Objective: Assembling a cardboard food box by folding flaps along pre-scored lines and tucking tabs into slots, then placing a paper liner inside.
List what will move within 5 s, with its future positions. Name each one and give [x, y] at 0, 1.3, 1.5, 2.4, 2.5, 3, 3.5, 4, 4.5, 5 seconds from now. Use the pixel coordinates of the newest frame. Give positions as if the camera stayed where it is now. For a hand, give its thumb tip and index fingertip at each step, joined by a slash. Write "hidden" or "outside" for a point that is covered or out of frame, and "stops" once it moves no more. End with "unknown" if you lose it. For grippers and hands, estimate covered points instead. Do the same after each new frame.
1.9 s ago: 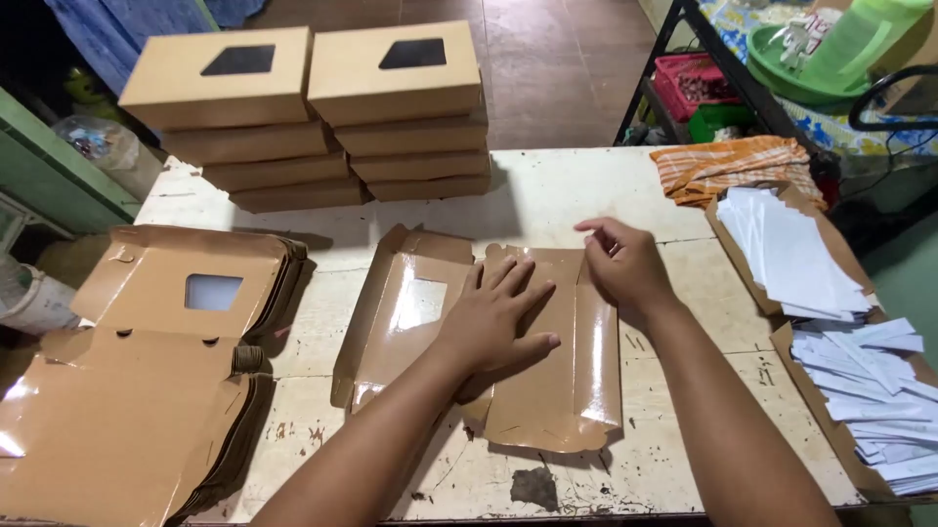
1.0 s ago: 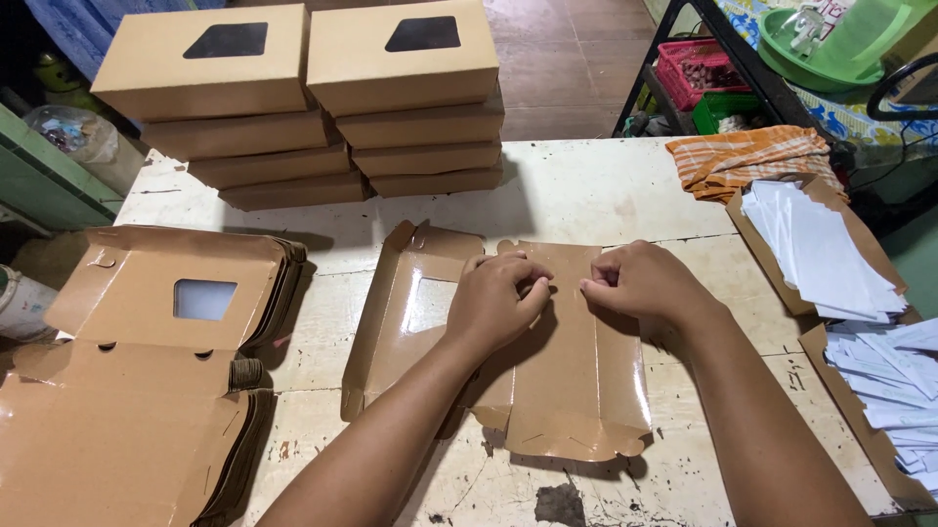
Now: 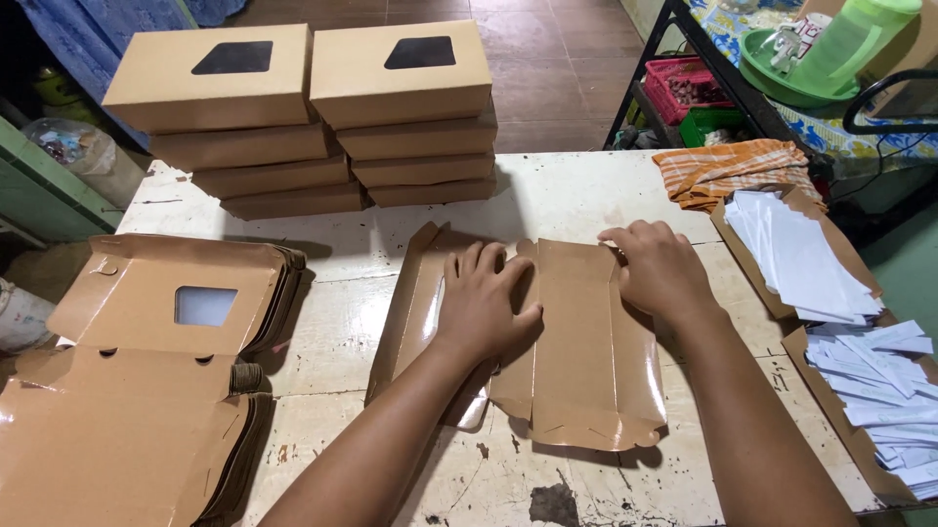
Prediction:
brown cardboard box blank with window: [516, 337] [514, 345] [514, 345] [514, 344] [517, 345] [521, 355] [519, 354] [518, 355] [520, 354] [520, 362]
left hand: [536, 309]/[528, 266] [509, 297]/[524, 269] [509, 297]/[524, 268] [506, 286]/[486, 239] [512, 295]/[501, 246] [510, 296]/[509, 255] [509, 295]/[508, 254] [511, 294]/[509, 254] [514, 287]/[482, 246] [516, 291]/[493, 242]
right hand: [635, 266]/[607, 240] [559, 291]/[586, 306] [555, 301]/[583, 301] [604, 273]/[595, 251] [594, 268]/[588, 255] [549, 310]/[548, 299] [544, 309]/[542, 295] [539, 319]/[539, 292] [560, 287]/[551, 275] [566, 292]/[564, 288]

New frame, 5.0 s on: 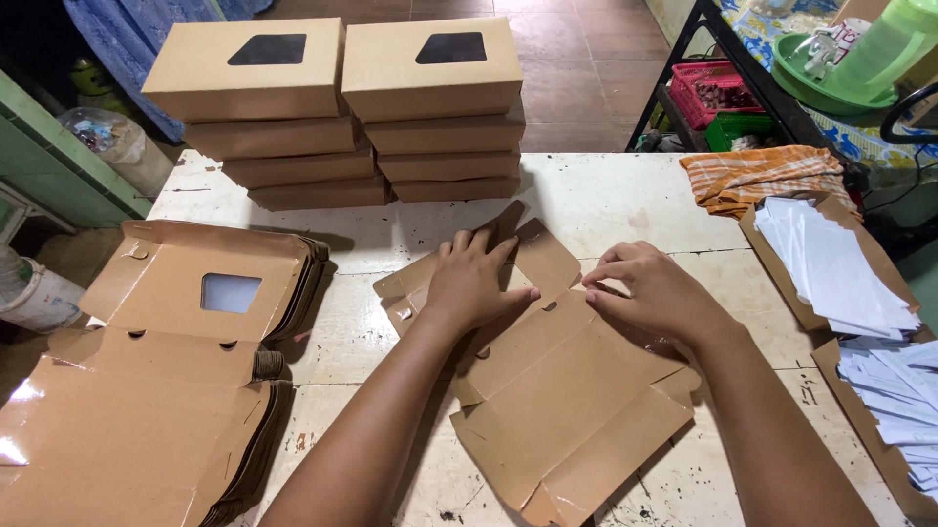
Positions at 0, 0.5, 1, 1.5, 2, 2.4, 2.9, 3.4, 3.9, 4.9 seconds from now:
brown cardboard box blank with window: [538, 363] [546, 373] [550, 380] [550, 382] [550, 385] [558, 382] [555, 391] [552, 399] [552, 398] [544, 391]
left hand: [536, 291]/[514, 241] [552, 299]/[542, 215] [560, 317]/[555, 229] [555, 316]/[556, 233] [551, 299]/[562, 232] [530, 275]/[542, 264] [539, 280]/[547, 273] [540, 279]/[548, 272] [536, 278]/[546, 275] [520, 263]/[531, 252]
right hand: [588, 295]/[585, 290] [589, 279]/[577, 270] [571, 307]/[566, 281] [568, 305]/[554, 269] [580, 276]/[589, 288] [605, 265]/[618, 276] [586, 261]/[583, 257] [583, 262]/[587, 239] [582, 266]/[584, 242] [551, 273]/[548, 252]

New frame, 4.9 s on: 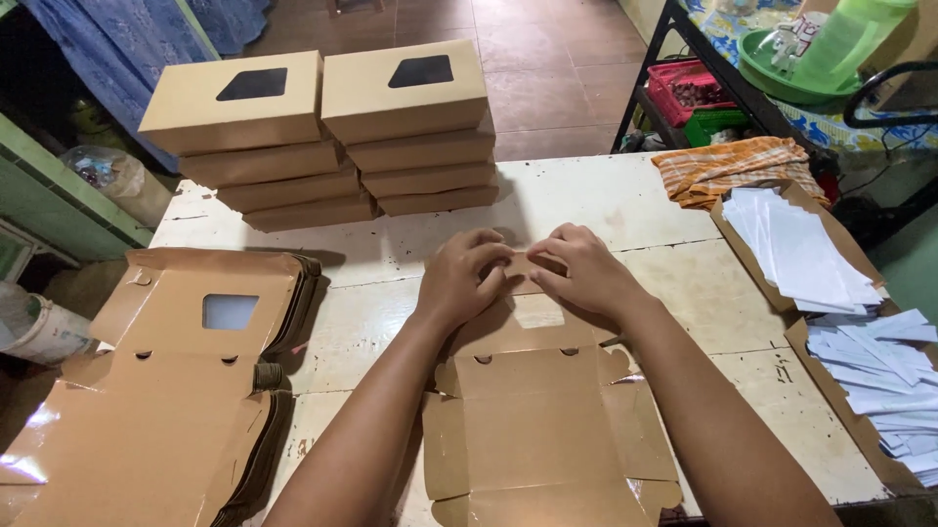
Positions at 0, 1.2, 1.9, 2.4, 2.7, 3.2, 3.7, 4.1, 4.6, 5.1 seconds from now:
brown cardboard box blank with window: [533, 388] [536, 381] [535, 383] [537, 380] [541, 373] [542, 371] [541, 372] [541, 372] [541, 369] [556, 351]
left hand: [502, 267]/[512, 256] [497, 268]/[499, 253] [497, 276]/[500, 254] [466, 255]/[479, 216] [470, 251]/[466, 210] [492, 265]/[506, 243] [494, 266]/[507, 254] [495, 268]/[508, 256] [499, 296]/[514, 240] [502, 284]/[509, 245]
right hand: [533, 275]/[529, 255] [539, 265]/[535, 249] [509, 307]/[516, 252] [506, 322]/[505, 263] [517, 311]/[519, 258] [519, 308]/[519, 256] [520, 307]/[518, 256] [520, 306]/[518, 255] [519, 306]/[523, 252] [553, 277]/[553, 228]

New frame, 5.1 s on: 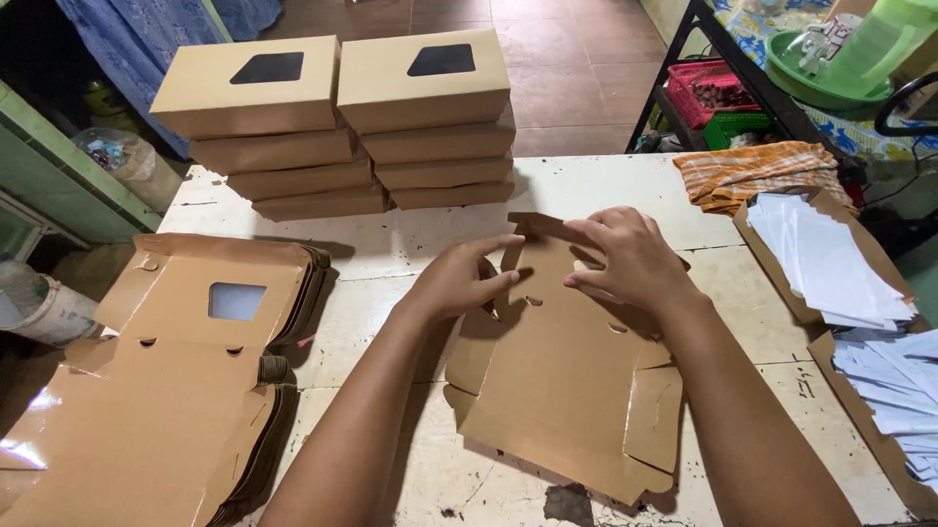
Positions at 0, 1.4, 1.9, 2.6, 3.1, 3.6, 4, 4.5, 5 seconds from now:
brown cardboard box blank with window: [567, 354] [558, 351] [571, 326] [580, 313] [580, 312] [580, 311] [582, 313] [586, 301] [587, 301]
left hand: [516, 283]/[524, 243] [519, 321]/[541, 281] [489, 270]/[490, 235] [523, 292]/[507, 299] [505, 312]/[505, 299] [501, 301]/[534, 255] [489, 259]/[505, 231] [463, 253]/[468, 236] [463, 251]/[474, 266]
right hand: [567, 277]/[569, 227] [556, 284]/[554, 247] [535, 317]/[542, 258] [543, 290]/[567, 243] [541, 291]/[568, 242] [543, 291]/[564, 254] [530, 310]/[524, 274] [540, 291]/[543, 252] [541, 289]/[545, 250]

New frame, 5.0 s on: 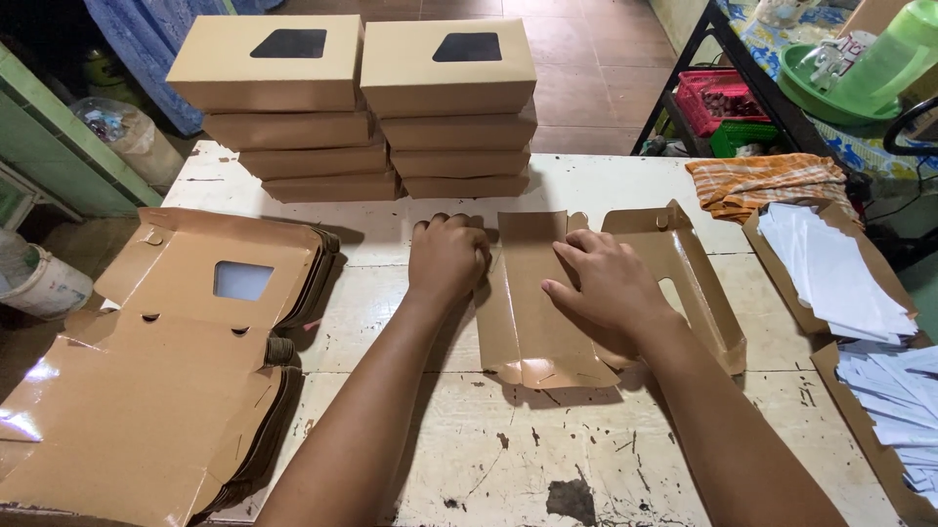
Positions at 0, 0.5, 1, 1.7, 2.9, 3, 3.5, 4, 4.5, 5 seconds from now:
brown cardboard box blank with window: [595, 300] [594, 301] [594, 295] [611, 316] [616, 322] [617, 317] [607, 303] [627, 295] [626, 297] [621, 302]
left hand: [473, 244]/[483, 259] [472, 245]/[482, 261] [482, 239]/[486, 231] [517, 268]/[534, 242] [515, 294]/[529, 293] [506, 282]/[518, 279] [510, 256]/[509, 207] [560, 304]/[573, 288] [552, 303]/[570, 290] [550, 297]/[559, 286]
right hand: [550, 285]/[555, 247] [551, 284]/[554, 247] [536, 296]/[546, 245] [542, 317]/[536, 276] [566, 289]/[553, 276] [570, 287]/[559, 275] [572, 303]/[568, 277] [580, 307]/[571, 291] [596, 336]/[590, 319] [596, 357]/[591, 336]

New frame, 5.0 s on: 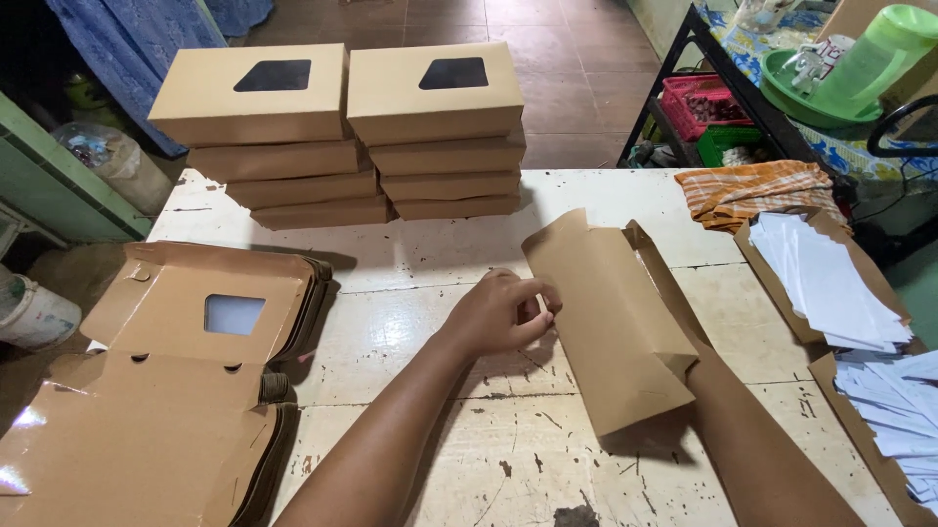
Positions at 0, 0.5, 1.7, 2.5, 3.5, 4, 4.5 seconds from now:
brown cardboard box blank with window: [619, 322] [658, 316] [547, 405] [548, 352] [521, 348] [516, 350] [502, 358]
left hand: [548, 323]/[555, 311] [564, 350]/[599, 307] [450, 231]/[457, 213] [473, 260]/[489, 253] [512, 314]/[481, 285] [528, 306]/[520, 255] [562, 310]/[565, 284]
right hand: [595, 376]/[589, 354] [592, 392]/[588, 366] [541, 427]/[521, 377] [558, 395]/[558, 346] [540, 365]/[538, 326] [616, 293]/[610, 294] [584, 299]/[581, 288]

